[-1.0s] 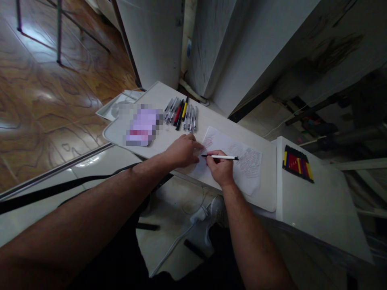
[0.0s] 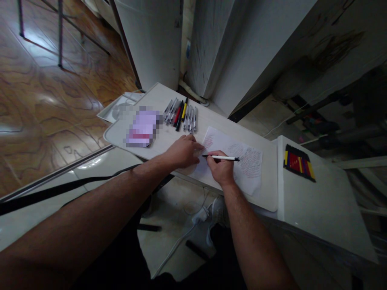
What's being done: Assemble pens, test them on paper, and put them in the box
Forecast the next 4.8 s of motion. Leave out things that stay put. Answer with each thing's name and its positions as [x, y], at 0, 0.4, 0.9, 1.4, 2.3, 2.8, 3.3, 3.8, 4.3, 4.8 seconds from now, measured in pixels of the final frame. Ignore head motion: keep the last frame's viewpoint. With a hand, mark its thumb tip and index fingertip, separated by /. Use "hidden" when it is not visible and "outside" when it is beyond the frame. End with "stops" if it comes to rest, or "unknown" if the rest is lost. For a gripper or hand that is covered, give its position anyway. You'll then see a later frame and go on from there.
left hand: [199, 161]/[204, 148] [199, 161]/[204, 148] [199, 161]/[204, 148] [199, 161]/[204, 148] [199, 160]/[204, 148] [199, 160]/[204, 148] [199, 160]/[204, 148] [198, 161]/[204, 148] [195, 160]/[202, 148] [201, 148]/[203, 147]
right hand: [209, 156]/[207, 155] [210, 155]/[207, 154] [210, 155]/[207, 154] [211, 155]/[209, 153] [211, 154]/[209, 153] [208, 157]/[206, 156] [209, 157]/[206, 156] [213, 153]/[211, 153] [219, 152]/[218, 143] [226, 147]/[224, 144]

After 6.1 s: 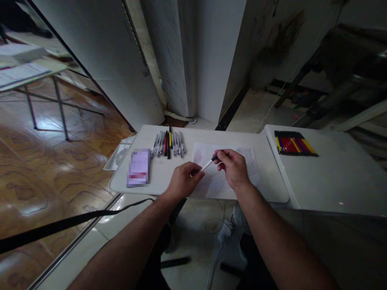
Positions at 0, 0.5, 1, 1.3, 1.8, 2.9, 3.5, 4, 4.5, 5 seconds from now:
white pen with black ends: [208, 164] [218, 159] [219, 159] [218, 161] [217, 159] [214, 165] [215, 165] [211, 159] stops
left hand: [202, 173]/[201, 172] [205, 174]/[206, 170] [205, 176]/[206, 174] [206, 177]/[207, 174] [206, 177]/[207, 176] [195, 181]/[195, 165] [195, 181]/[195, 166] [199, 169]/[202, 169] [201, 174]/[204, 168] [203, 174]/[204, 169]
right hand: [218, 152]/[216, 153] [232, 146]/[231, 148] [232, 145]/[230, 148] [229, 146]/[228, 149] [223, 149]/[226, 145] [204, 166]/[201, 165] [204, 166]/[201, 163] [216, 155]/[212, 151] [219, 152]/[218, 150] [218, 153]/[217, 151]

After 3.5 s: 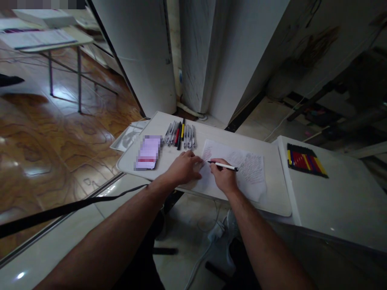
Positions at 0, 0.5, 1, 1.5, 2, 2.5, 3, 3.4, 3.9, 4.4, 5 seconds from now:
white pen with black ends: [223, 165] [227, 157] [232, 155] [232, 156] [236, 149] [238, 150] [273, 155] [323, 164] [330, 159] [325, 161] [325, 160]
left hand: [200, 177]/[203, 162] [208, 166]/[210, 167] [209, 171]/[212, 165] [211, 172]/[212, 167] [216, 168]/[215, 168] [226, 172]/[223, 175] [233, 177]/[233, 176] stops
right hand: [213, 164]/[210, 160] [229, 155]/[226, 150] [233, 153]/[231, 151] [231, 154]/[230, 152] [219, 160]/[225, 156] [224, 165]/[225, 163] [262, 166]/[260, 165] [316, 175]/[316, 175] [328, 171]/[330, 170] [325, 169]/[325, 170] [323, 169]/[323, 168]

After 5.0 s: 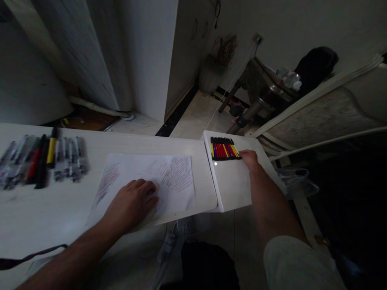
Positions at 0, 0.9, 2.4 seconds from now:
white pen with black ends: [236, 149] [236, 151] [230, 164]
left hand: [156, 196]/[154, 194] [153, 200]/[153, 195] [31, 195]/[31, 188]
right hand: [239, 155]/[238, 153] [241, 155]/[240, 154] [152, 189]/[155, 188]

